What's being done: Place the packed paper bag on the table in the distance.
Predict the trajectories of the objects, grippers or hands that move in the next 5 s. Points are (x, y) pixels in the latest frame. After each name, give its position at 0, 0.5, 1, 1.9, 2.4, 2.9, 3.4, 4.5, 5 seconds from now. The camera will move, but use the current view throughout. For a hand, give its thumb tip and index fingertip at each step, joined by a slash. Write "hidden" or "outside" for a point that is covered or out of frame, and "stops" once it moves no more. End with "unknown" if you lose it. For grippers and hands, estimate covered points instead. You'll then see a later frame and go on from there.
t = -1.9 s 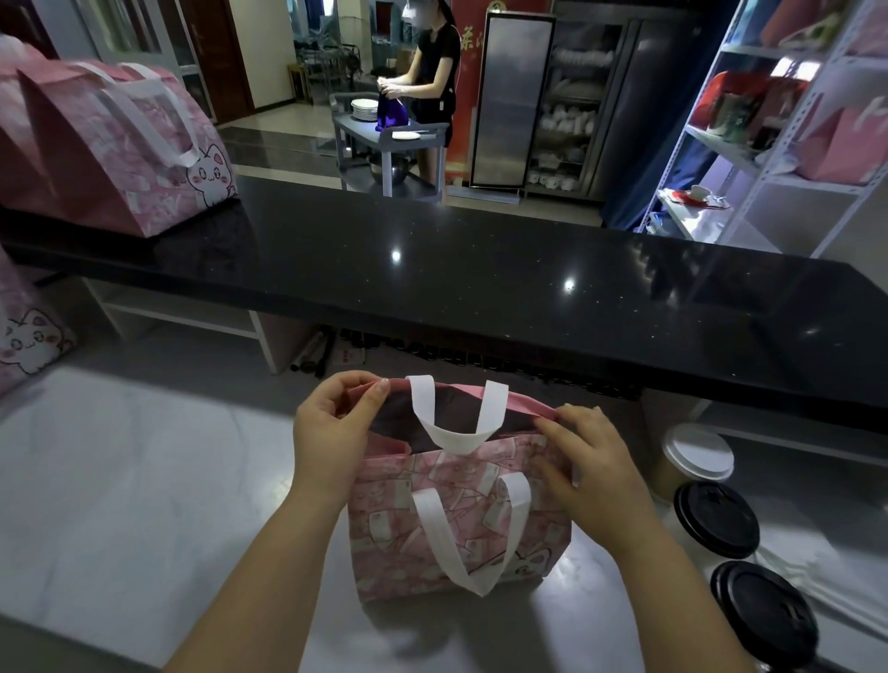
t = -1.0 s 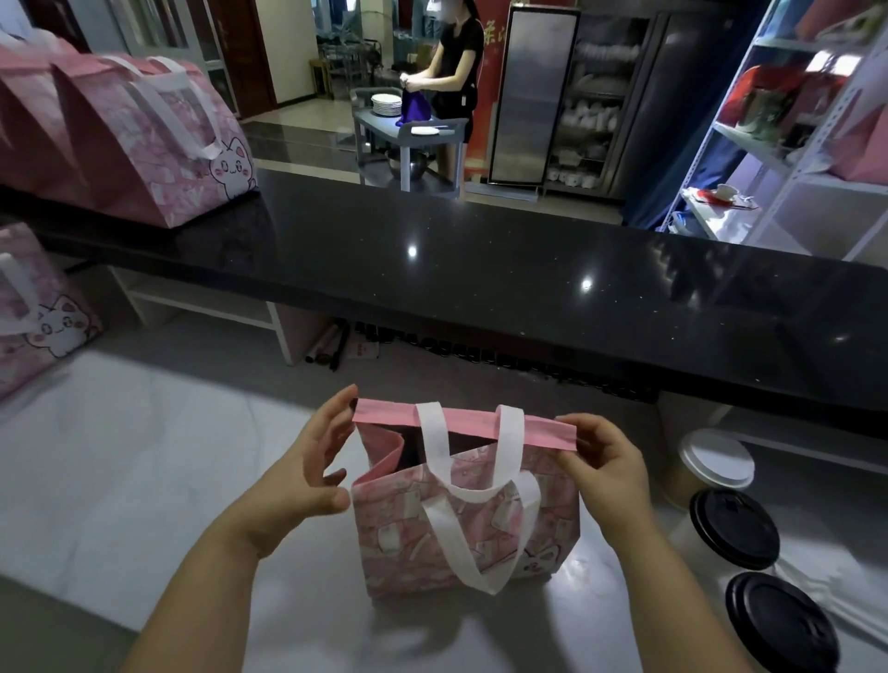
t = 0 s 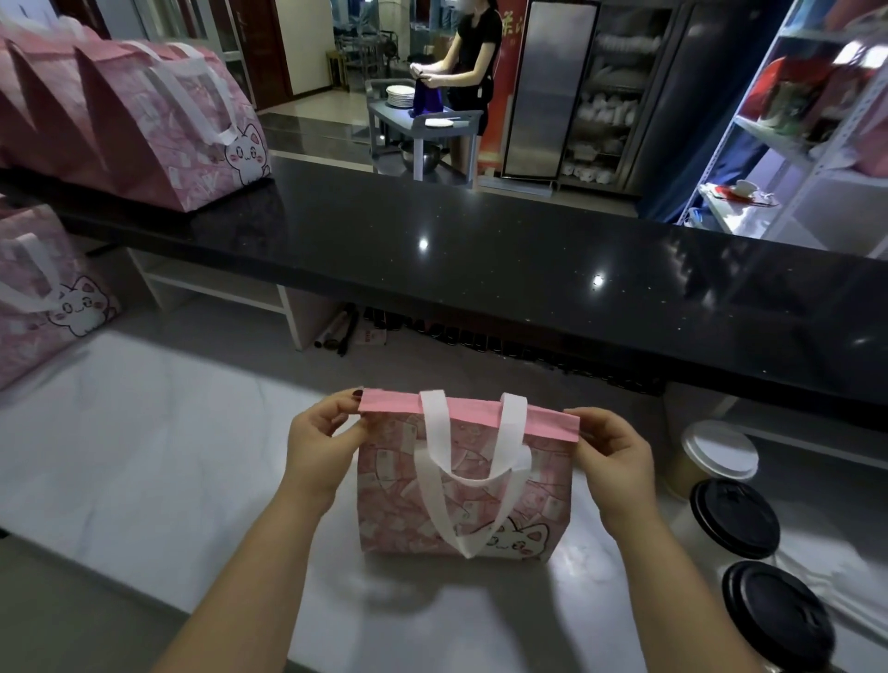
pink cat-print bag: (466, 479) (465, 481) (464, 482) (468, 491) (461, 466) (450, 440) (437, 438) hidden hidden
left hand: (376, 416)/(377, 409) (369, 423)/(382, 413) (379, 415)/(381, 411) (418, 420)/(417, 414) (362, 398)/(375, 394) (363, 468)/(368, 448) (355, 494)/(360, 479) unknown
right hand: (559, 433)/(564, 415) (560, 445)/(555, 433) (559, 424)/(553, 427) (518, 418)/(510, 415) (549, 399)/(535, 398) (518, 472)/(531, 446) (516, 484)/(514, 468) outside unknown

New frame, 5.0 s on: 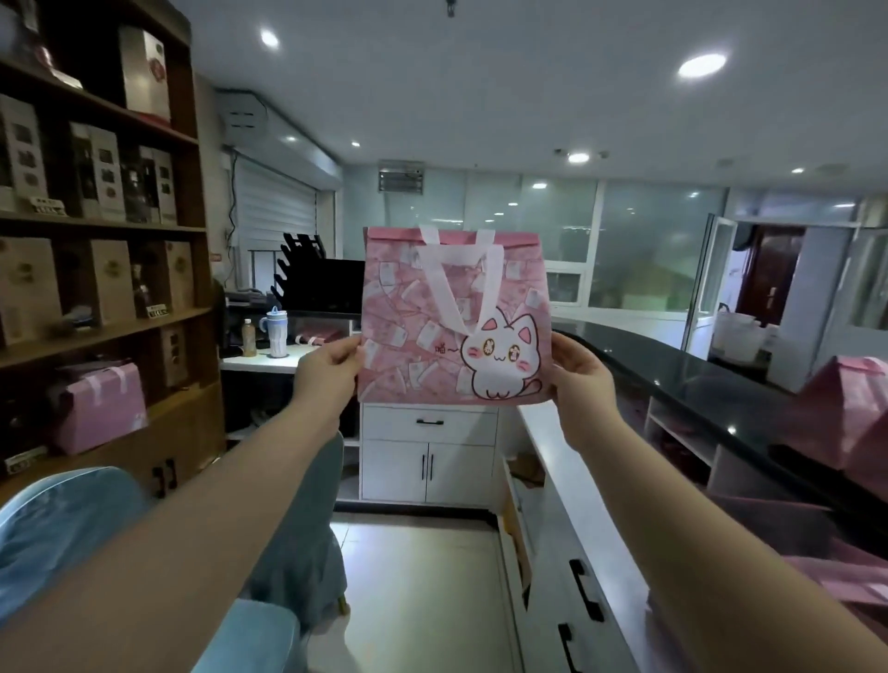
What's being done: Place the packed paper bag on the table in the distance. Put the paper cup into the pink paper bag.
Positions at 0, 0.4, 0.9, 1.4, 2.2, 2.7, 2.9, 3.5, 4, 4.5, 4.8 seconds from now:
pink cat-print bag: (454, 318) (482, 252) (452, 273) (447, 279) (452, 264) (459, 274) (462, 283) (464, 290) (463, 293) stops
left hand: (361, 351)/(364, 336) (420, 275)/(429, 264) (411, 289)/(417, 284) (420, 294)/(422, 290) (433, 272)/(434, 269) (457, 286)/(458, 284) (463, 296)/(464, 294) (456, 293)/(453, 287) (455, 301)/(454, 298) (452, 309)/(450, 308) (449, 307)/(447, 306)
right hand: (538, 369)/(538, 339) (534, 292)/(535, 272) (486, 303)/(487, 287) (474, 301)/(475, 289) (473, 274)/(475, 268) (464, 285)/(470, 281) (468, 292)/(471, 289) (463, 292)/(468, 289) (469, 306)/(469, 304) stops

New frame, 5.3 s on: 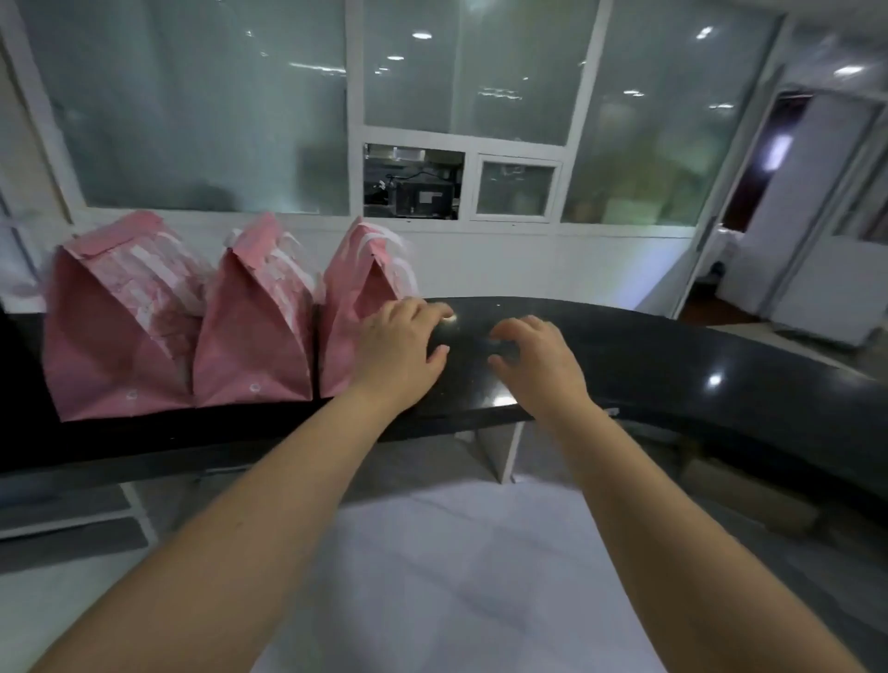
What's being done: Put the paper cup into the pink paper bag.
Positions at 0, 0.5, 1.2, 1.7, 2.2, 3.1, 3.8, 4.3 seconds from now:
left hand: (444, 345)/(445, 311) outside unknown
right hand: (492, 355)/(493, 332) outside unknown

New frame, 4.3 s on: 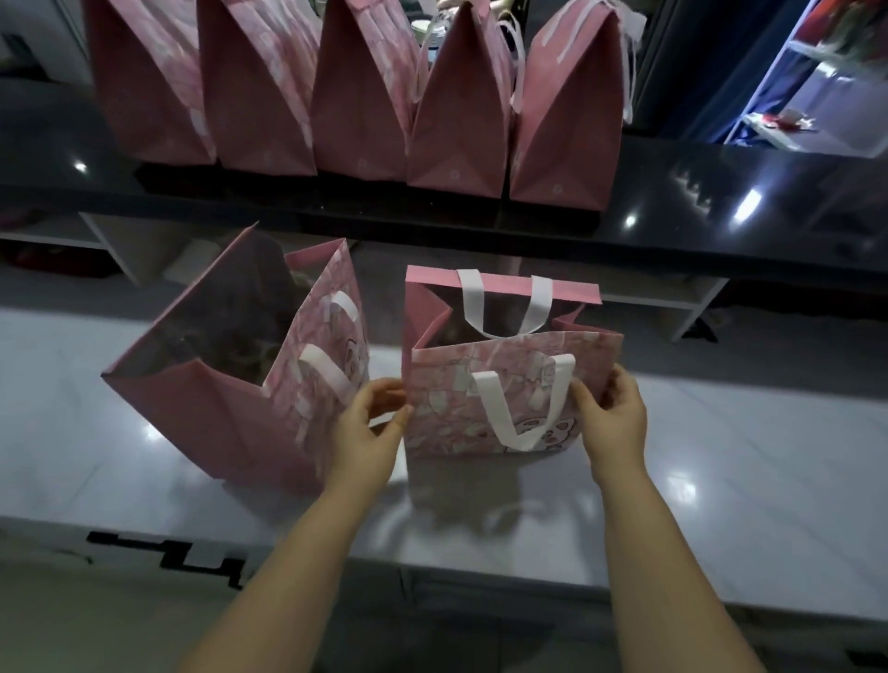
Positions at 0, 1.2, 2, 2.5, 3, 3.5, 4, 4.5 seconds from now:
pink cat-print bag: (502, 375) (846, 559) outside outside outside outside outside outside
left hand: (409, 408)/(407, 386) (671, 496)/(686, 501) outside outside outside outside outside outside
right hand: (569, 382)/(589, 361) outside outside outside outside outside outside outside

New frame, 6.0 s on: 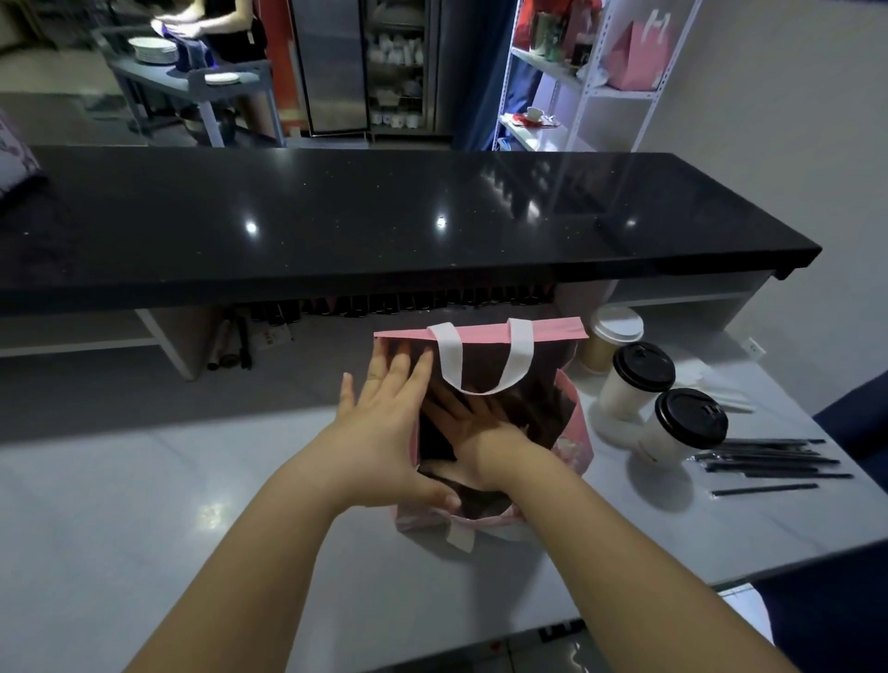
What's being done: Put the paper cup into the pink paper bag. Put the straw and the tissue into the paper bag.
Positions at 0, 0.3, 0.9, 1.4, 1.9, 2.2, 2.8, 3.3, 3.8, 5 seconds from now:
pink cat-print bag: (486, 437) (485, 436) (464, 419) (464, 419) (464, 419) (494, 437) (484, 429) (492, 432) (492, 435) (450, 418)
white paper cup with black lid: (680, 429) (680, 429) (680, 429) (682, 422) (682, 370) (676, 282) (556, 377) (518, 396) hidden hidden
left hand: (458, 501)/(426, 341) (471, 461)/(423, 335) (629, 378)/(624, 348) (686, 410)/(678, 385) (664, 338)/(656, 307) (546, 327)/(545, 322) (512, 451)/(503, 310) (501, 478)/(489, 321) (511, 480)/(490, 325) (735, 452)/(722, 428)
right hand: (425, 463)/(416, 389) (433, 461)/(418, 393) (667, 383)/(661, 355) (683, 447)/(685, 387) (677, 405)/(668, 326) (671, 311)/(662, 213) (548, 403)/(545, 326) (524, 413)/(516, 359) (488, 462)/(496, 385) (782, 477)/(762, 458)

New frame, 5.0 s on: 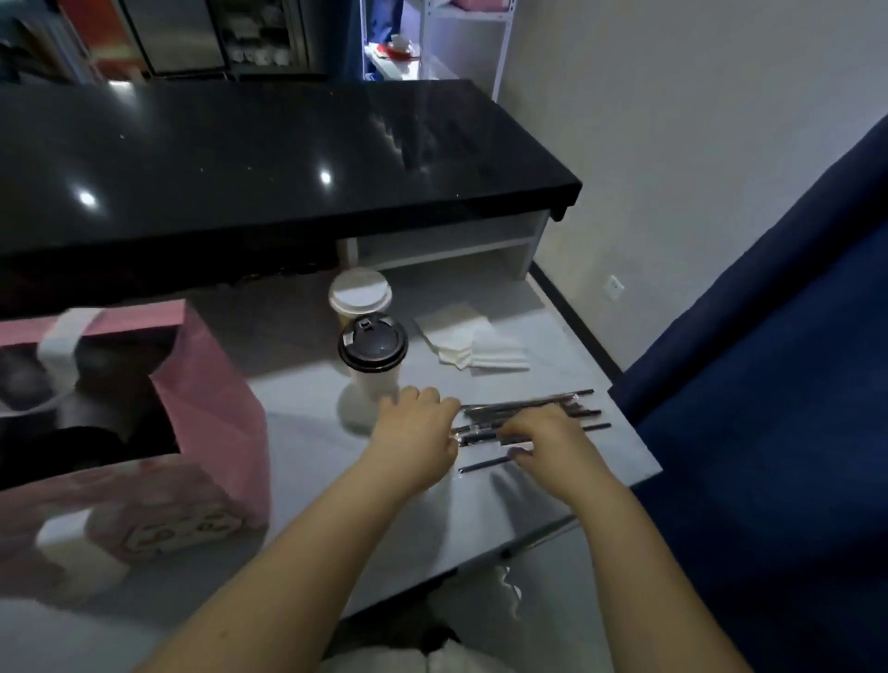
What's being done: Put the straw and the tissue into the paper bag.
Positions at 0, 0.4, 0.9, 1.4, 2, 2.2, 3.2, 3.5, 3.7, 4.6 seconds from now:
pink cat-print bag: (125, 451) (125, 451) (125, 451) (125, 451) (151, 460) (160, 462) (109, 457) stops
wrapped black straws: (506, 458) (524, 467) (557, 460) (548, 453) (150, 231) outside hidden hidden hidden hidden
left hand: (451, 433)/(451, 404) (450, 439)/(442, 416) (460, 440)/(455, 413) (451, 424)/(448, 395) outside/(12, 313) outside (29, 314)/(60, 264) (319, 312)/(333, 268) (412, 345)/(419, 320) (464, 365)/(457, 338)
right hand: (509, 449)/(494, 430) (508, 480)/(511, 474) (537, 488)/(528, 468) (511, 450)/(512, 447) (71, 173)/(71, 202) outside (126, 355)/(110, 330) (360, 317)/(352, 290) (465, 339)/(460, 314) (504, 358)/(502, 355)

